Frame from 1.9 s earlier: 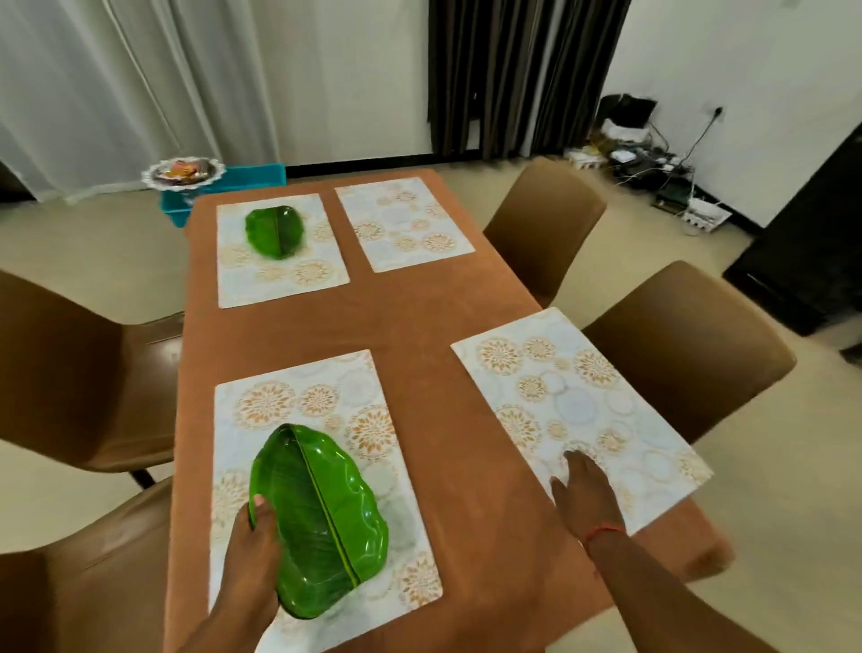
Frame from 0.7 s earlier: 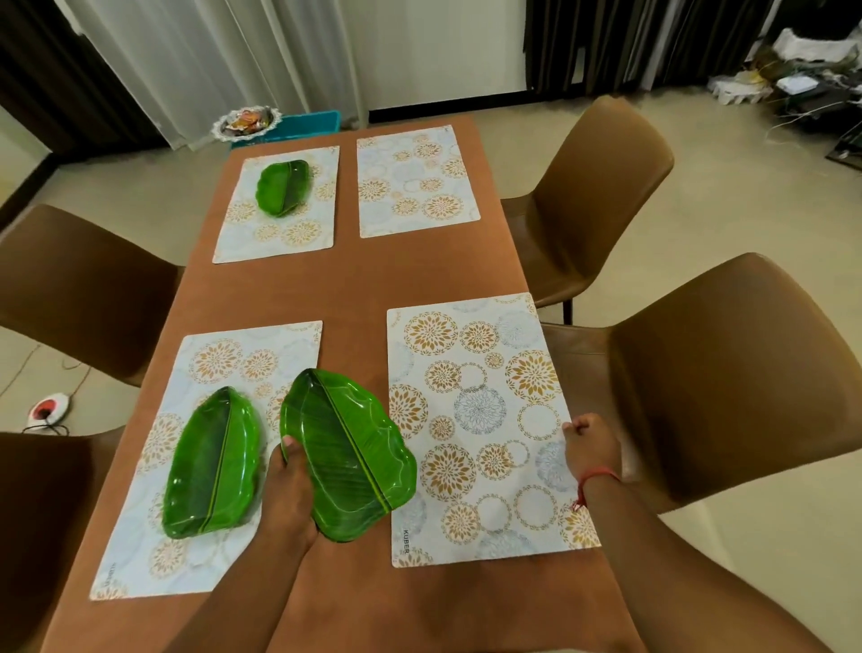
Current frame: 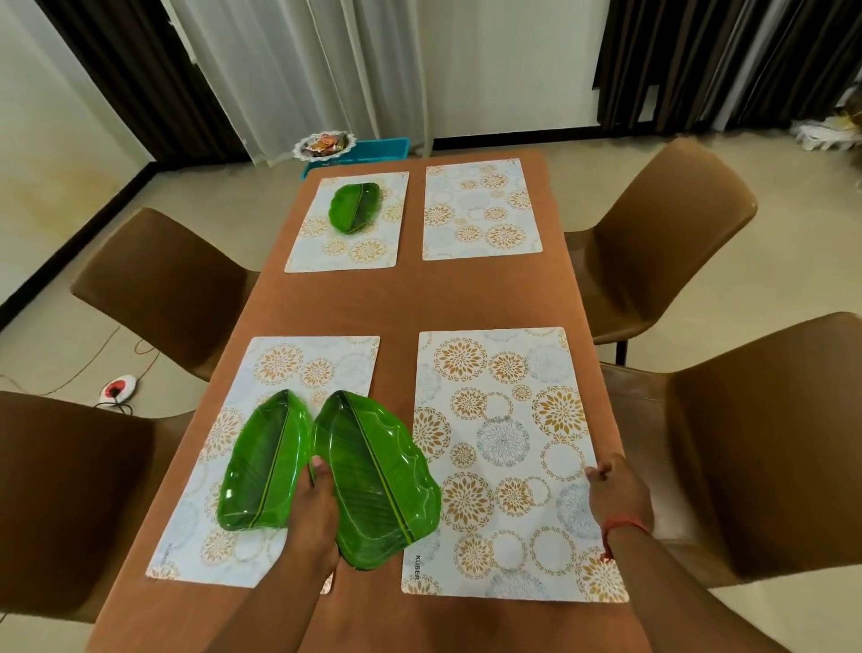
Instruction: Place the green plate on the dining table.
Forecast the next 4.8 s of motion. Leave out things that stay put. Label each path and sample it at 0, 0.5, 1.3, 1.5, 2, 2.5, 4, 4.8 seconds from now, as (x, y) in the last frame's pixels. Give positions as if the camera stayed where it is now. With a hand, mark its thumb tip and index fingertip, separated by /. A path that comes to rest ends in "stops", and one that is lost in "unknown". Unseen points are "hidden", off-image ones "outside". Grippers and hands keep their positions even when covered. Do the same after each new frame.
green leaf-shaped plate: (376, 478) (379, 480) (478, 464) (496, 468) (481, 473) hidden hidden hidden
green leaf-shaped plate: hidden hidden (393, 480) (369, 492) (363, 503) (477, 512) outside outside
white floral placemat: (505, 455) (500, 457) (487, 434) stops
left hand: (319, 456)/(338, 453) (319, 456)/(330, 451) (362, 456)/(373, 450) (328, 468)/(333, 459) (312, 481)/(320, 468) (437, 468)/(454, 467) outside outside
right hand: (593, 469)/(594, 477) (582, 473)/(588, 483) (514, 454)/(512, 471) (531, 459)/(533, 479) (519, 475)/(529, 471) (533, 527)/(527, 515) outside outside

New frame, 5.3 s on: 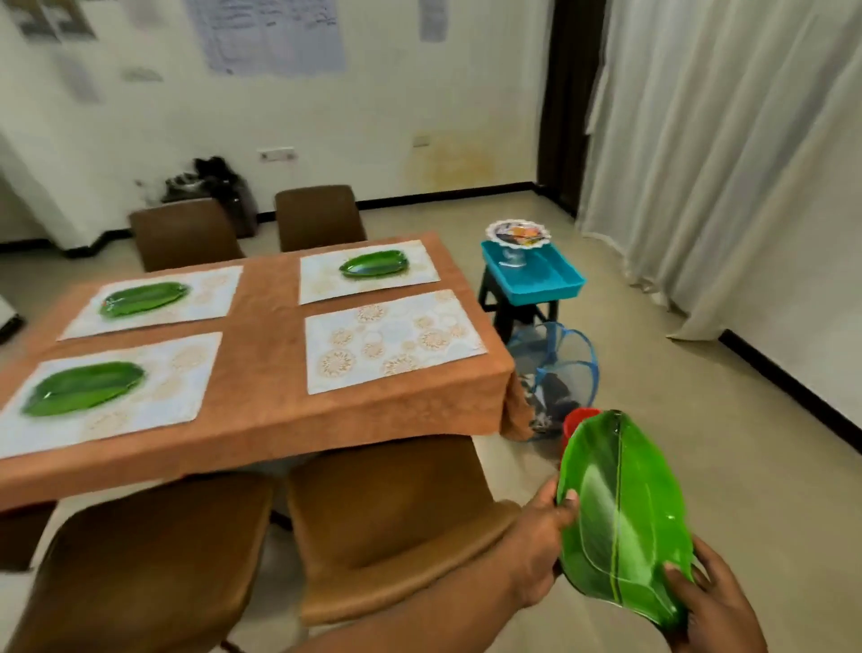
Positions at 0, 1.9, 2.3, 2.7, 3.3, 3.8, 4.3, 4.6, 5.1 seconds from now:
green leaf-shaped plate: (624, 518) (392, 355) (389, 340) (392, 341) (382, 340) stops
right hand: (656, 573)/(665, 528) (430, 305)/(419, 304) (408, 323)/(397, 322) (406, 319)/(389, 316) (409, 306)/(405, 297) (402, 305)/(396, 304) (399, 306)/(391, 304) (425, 316)/(412, 309) (497, 305)/(488, 291)

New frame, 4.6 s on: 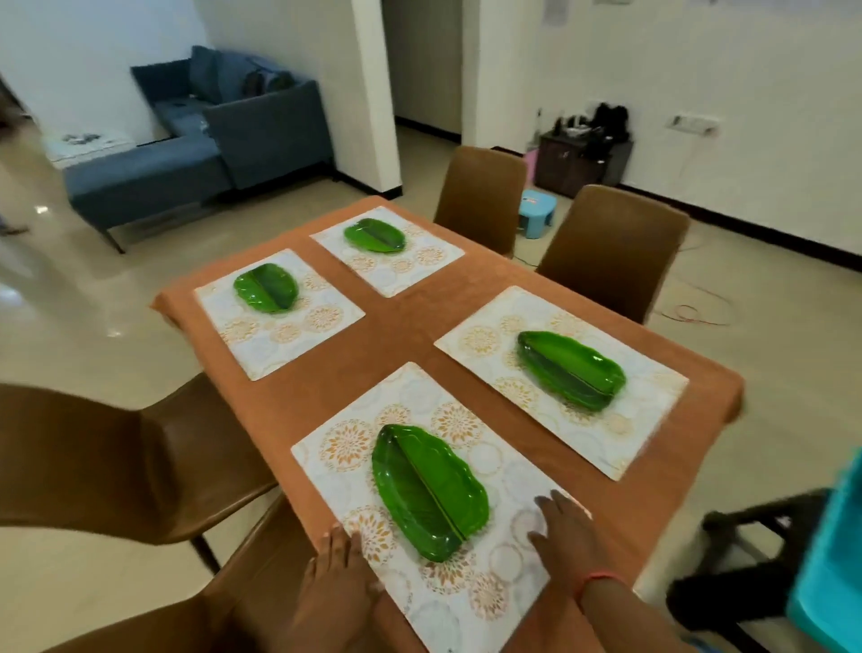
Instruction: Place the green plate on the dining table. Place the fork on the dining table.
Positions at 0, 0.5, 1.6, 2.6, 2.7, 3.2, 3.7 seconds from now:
left hand: (380, 575)/(356, 523) (432, 630)/(421, 550) unknown
right hand: (530, 528)/(538, 492) outside unknown

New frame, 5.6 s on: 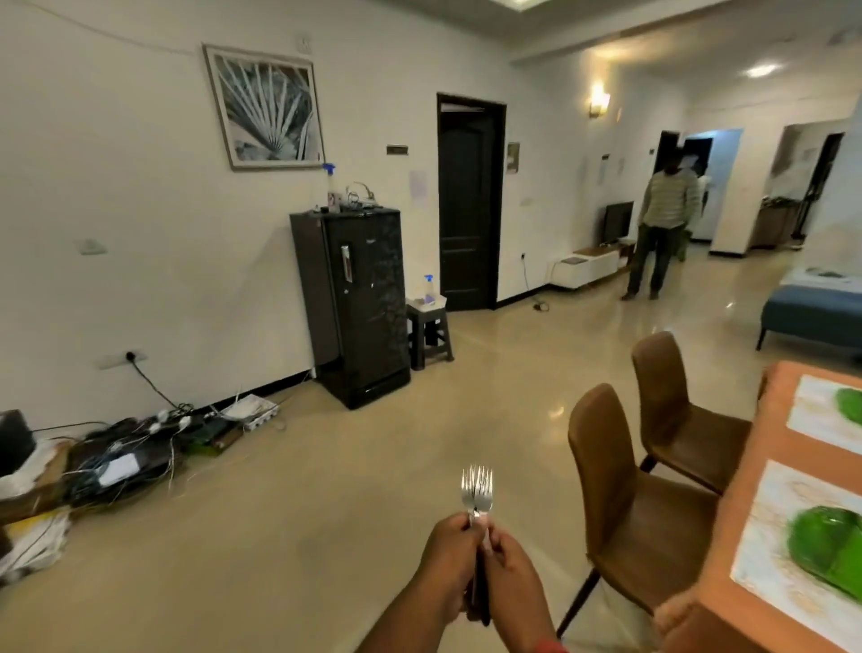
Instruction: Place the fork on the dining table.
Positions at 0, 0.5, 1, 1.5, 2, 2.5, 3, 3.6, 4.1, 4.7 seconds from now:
silver fork: hidden hidden hidden hidden (833, 594) (832, 617) hidden hidden hidden hidden
silver fork: hidden hidden hidden hidden hidden hidden hidden hidden (615, 292) (694, 290)
silver fork: hidden hidden hidden hidden (738, 443) (726, 438) (673, 376) (571, 309) (609, 295) (681, 288)

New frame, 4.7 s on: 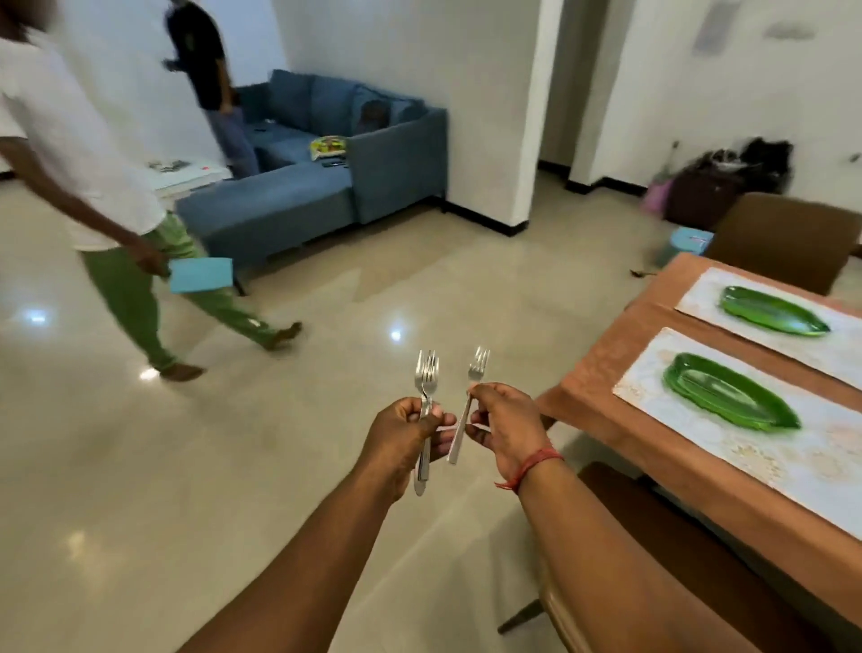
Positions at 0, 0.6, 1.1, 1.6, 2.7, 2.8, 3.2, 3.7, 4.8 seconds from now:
silver fork: (467, 404) (604, 356) (748, 394) (834, 460) (837, 475) stops
silver fork: hidden hidden hidden hidden hidden hidden hidden (808, 239) outside
silver fork: (424, 420) (539, 312) (612, 279) (666, 280) (671, 263) (666, 252) (694, 215) (806, 235) (827, 250)
left hand: (439, 407)/(440, 413) (540, 309)/(549, 314) (617, 274)/(623, 279) (669, 277)/(677, 281) (674, 261)/(681, 264) (671, 251)/(677, 254) (692, 225)/(693, 226) (813, 231)/(816, 240) (833, 248)/(832, 255)
right hand: (472, 391)/(470, 397) (612, 344)/(608, 344) (736, 387)/(741, 387) (835, 452)/(834, 451) (695, 267)/(694, 273) (676, 250)/(677, 251) (687, 218)/(691, 212) (799, 246)/(805, 238) outside

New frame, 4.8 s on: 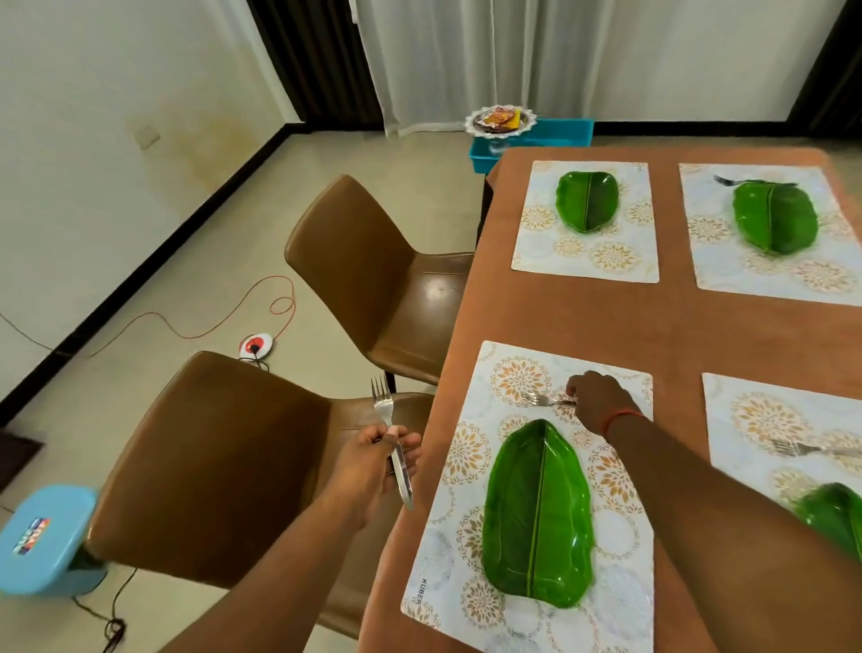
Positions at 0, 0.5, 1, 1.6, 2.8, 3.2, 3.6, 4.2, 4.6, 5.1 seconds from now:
silver fork: (562, 401) (575, 402) (581, 399) hidden hidden hidden hidden hidden (537, 265) (537, 265)
silver fork: (393, 442) (433, 469) (421, 513) (122, 552) (34, 252) (159, 191) (272, 99) (400, 61) (481, 70) (536, 98)
left hand: (391, 433)/(405, 433) (431, 457)/(444, 461) (415, 499)/(430, 499) (114, 545)/(135, 535) (31, 253)/(49, 249) (159, 192)/(171, 191) (271, 102)/(282, 102) (399, 62)/(404, 65) (477, 70)/(479, 71) (531, 101)/(532, 103)
right hand: (588, 400)/(573, 392) (596, 439)/(629, 403) (608, 436)/(636, 390) (159, 503)/(169, 505) (34, 257)/(33, 259) (154, 191)/(159, 196) (270, 101)/(267, 99) (393, 66)/(394, 63) (475, 77)/(478, 78) (523, 101)/(525, 101)

